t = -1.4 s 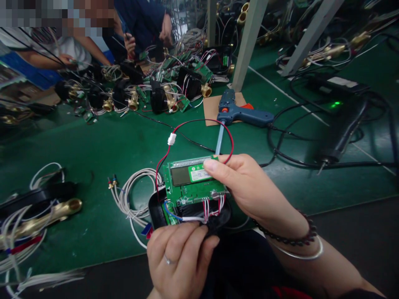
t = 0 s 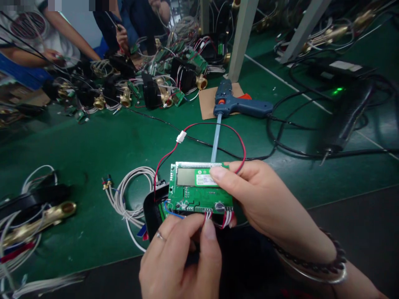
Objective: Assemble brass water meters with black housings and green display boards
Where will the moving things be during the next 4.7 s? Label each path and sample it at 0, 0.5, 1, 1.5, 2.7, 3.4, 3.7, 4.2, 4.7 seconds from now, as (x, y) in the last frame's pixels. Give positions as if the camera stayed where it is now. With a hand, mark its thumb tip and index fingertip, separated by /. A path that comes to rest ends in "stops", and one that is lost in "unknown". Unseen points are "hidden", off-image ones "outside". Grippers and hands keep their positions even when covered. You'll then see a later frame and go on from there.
brass water meter with black housing and grey cables: (163, 214) (163, 214) (184, 222) (179, 196) (162, 218) (161, 214) (164, 211) (165, 213) (173, 215)
green display circuit board: (201, 187) (201, 189) (195, 195) (140, 156) (121, 182) (123, 166) (112, 179) (112, 187) (125, 195)
left hand: (201, 221)/(209, 223) (199, 225)/(208, 229) (223, 242)/(199, 211) (182, 209)/(183, 200) (162, 196)/(177, 193) (26, 175)/outside unknown
right hand: (200, 176)/(211, 203) (199, 179)/(216, 203) (204, 176)/(209, 201) (190, 139)/(177, 158) (173, 189)/(157, 168) (175, 192)/(175, 196) (176, 191)/(176, 195) (178, 199)/(177, 202) (180, 199)/(168, 199)

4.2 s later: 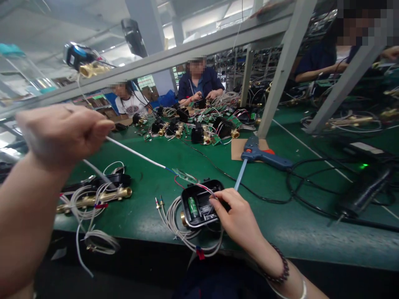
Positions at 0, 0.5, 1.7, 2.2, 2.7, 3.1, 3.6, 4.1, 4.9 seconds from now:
brass water meter with black housing and grey cables: (202, 204) (208, 206) (214, 205) (211, 212) (210, 218) (208, 221) (208, 217) stops
green display circuit board: (186, 177) (193, 181) (160, 203) (210, 245) (187, 181) (195, 177) (190, 180) stops
left hand: (103, 120)/(104, 122) (198, 191)/(200, 202) (199, 201)/(205, 189) (219, 251)/(237, 222) (191, 180)/(197, 180) (195, 178)/(204, 179) (193, 244)/(197, 206) (208, 243)/(201, 209) (209, 243)/(203, 213)
right hand: (213, 198)/(210, 202) (213, 199)/(206, 197) (223, 199)/(220, 199) unknown

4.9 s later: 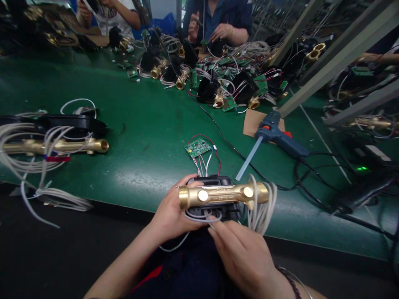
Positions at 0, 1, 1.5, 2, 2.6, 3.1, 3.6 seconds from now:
green display circuit board: (198, 148) (198, 148) (198, 148) (215, 156) (215, 157) (216, 151) (216, 151)
left hand: (208, 221)/(205, 188) (207, 222)/(200, 178) (207, 220)/(201, 179) (207, 220)/(200, 178) stops
right hand: (215, 234)/(207, 225) (212, 228)/(201, 220) (217, 220)/(203, 223) (222, 226)/(203, 223) (236, 237)/(214, 230) (217, 239)/(204, 239) (228, 243)/(207, 240)

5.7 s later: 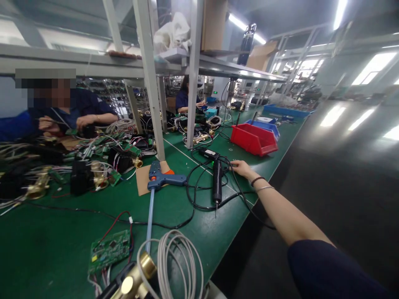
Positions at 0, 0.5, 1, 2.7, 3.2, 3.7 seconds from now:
right hand: (226, 167)/(226, 165) (230, 169)/(231, 168) (196, 275)/(179, 234) (206, 198)/(198, 197) (230, 159)/(232, 159) (209, 199)/(209, 200)

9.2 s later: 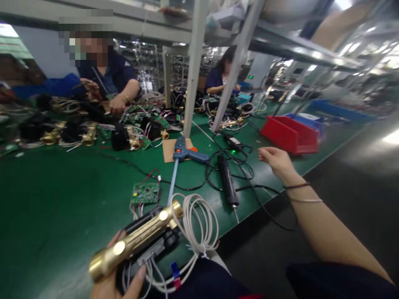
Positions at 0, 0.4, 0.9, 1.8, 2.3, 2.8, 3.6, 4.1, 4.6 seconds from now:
brass water meter with black housing and grey cables: (140, 241) (149, 238) (150, 237) stops
small black plastic cable clamp: (152, 252) (143, 263) (142, 263) (141, 266) (141, 266) (144, 261) (143, 262) (142, 263) (152, 255)
left hand: (137, 262)/(128, 234) (140, 271)/(130, 237) (139, 273)/(132, 239) (141, 276)/(133, 240) (140, 275)/(130, 239) (136, 264)/(129, 236) (135, 267)/(129, 237) (135, 267)/(129, 237) (135, 264)/(128, 238)
right hand: (256, 148)/(256, 152) (145, 278)/(147, 285) (141, 271)/(139, 275) (142, 271)/(144, 277) (143, 274)/(140, 269) (151, 272)/(141, 263) (150, 261)/(143, 264) (147, 268)/(141, 264) (223, 185)/(220, 175)

